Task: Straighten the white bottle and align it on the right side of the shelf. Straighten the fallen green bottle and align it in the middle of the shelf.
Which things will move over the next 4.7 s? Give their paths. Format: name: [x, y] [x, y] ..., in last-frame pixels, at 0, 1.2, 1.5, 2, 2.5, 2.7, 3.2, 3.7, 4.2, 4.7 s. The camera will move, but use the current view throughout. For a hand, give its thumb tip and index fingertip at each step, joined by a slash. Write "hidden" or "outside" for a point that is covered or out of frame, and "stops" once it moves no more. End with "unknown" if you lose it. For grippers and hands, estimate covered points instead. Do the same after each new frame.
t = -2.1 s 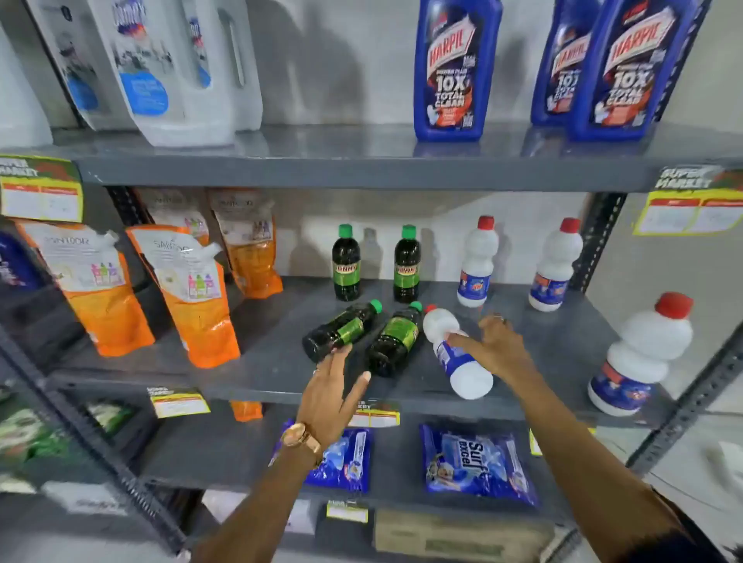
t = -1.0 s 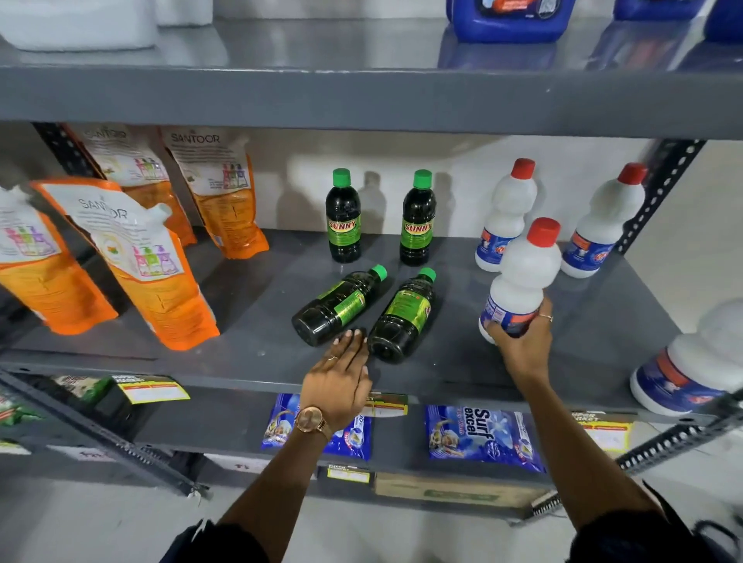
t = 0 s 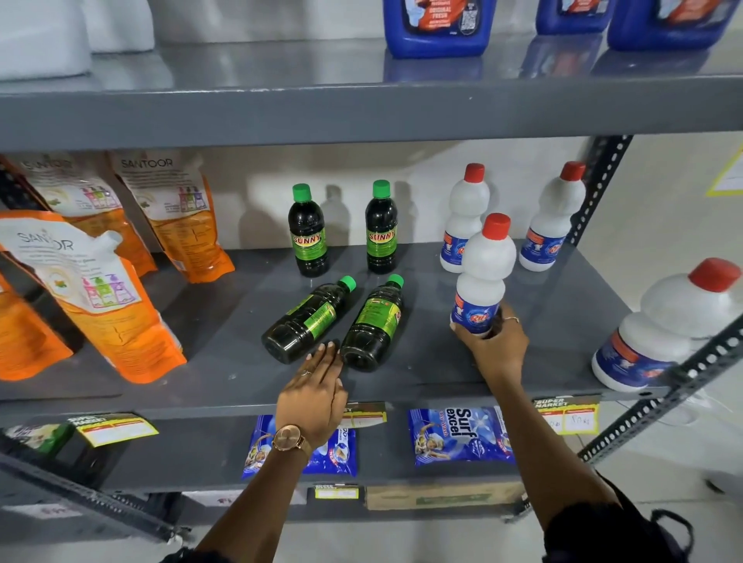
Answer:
white bottle with red cap: [483, 277] [510, 331] stops
dark green Sunny bottle: [374, 324] [374, 324] [374, 324] [376, 323] [387, 284] [394, 286] [394, 291] [404, 304] [420, 341] [419, 344]
left hand: [338, 383]/[337, 362] [342, 383]/[341, 363] [321, 384]/[316, 354] [251, 358]/[241, 317] [249, 352]/[244, 314] stops
right hand: [456, 327]/[488, 302] [472, 386]/[501, 357] [462, 423]/[513, 399] [347, 306]/[383, 321] [351, 301]/[405, 283] [359, 313]/[412, 290] [362, 326]/[399, 307] [370, 338]/[408, 321] [378, 377]/[427, 358] [375, 376]/[439, 355]

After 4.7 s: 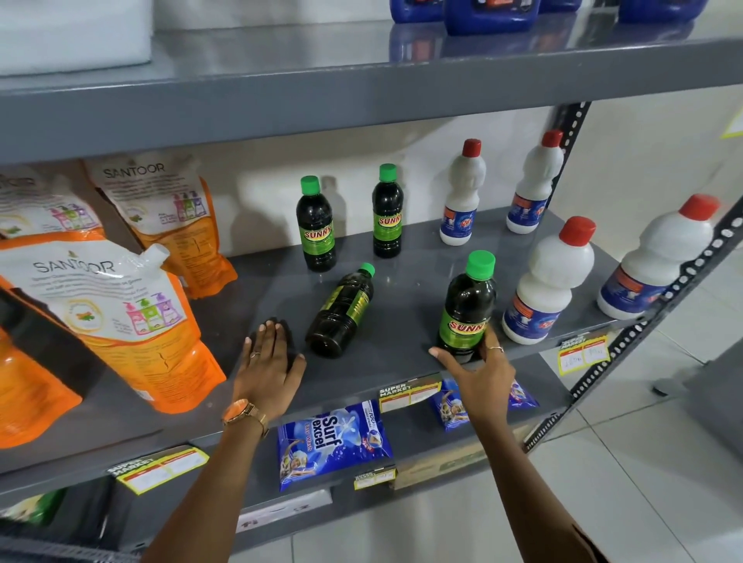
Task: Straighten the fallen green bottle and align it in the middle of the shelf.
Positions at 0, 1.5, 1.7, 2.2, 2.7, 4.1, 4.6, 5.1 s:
dark green Sunny bottle: [467, 310] [467, 309] [467, 309] [467, 309] [467, 309] [438, 310] [451, 312] [451, 312]
dark green Sunny bottle: [340, 311] [355, 268] [345, 274] [342, 281] [349, 331] [328, 332] [345, 336] [356, 336]
left hand: [299, 353]/[275, 323] [297, 352]/[275, 317] [298, 352]/[275, 316] [299, 353]/[277, 318] [298, 353]/[275, 321] [366, 377]/[321, 361] [380, 377]/[326, 355] [517, 373]/[433, 344]
right hand: [432, 349]/[479, 318] [332, 306]/[362, 261] [314, 312]/[352, 274] [314, 329]/[345, 288] [335, 393]/[357, 347] [425, 366]/[447, 324] [459, 372]/[475, 333] [519, 339]/[536, 308]

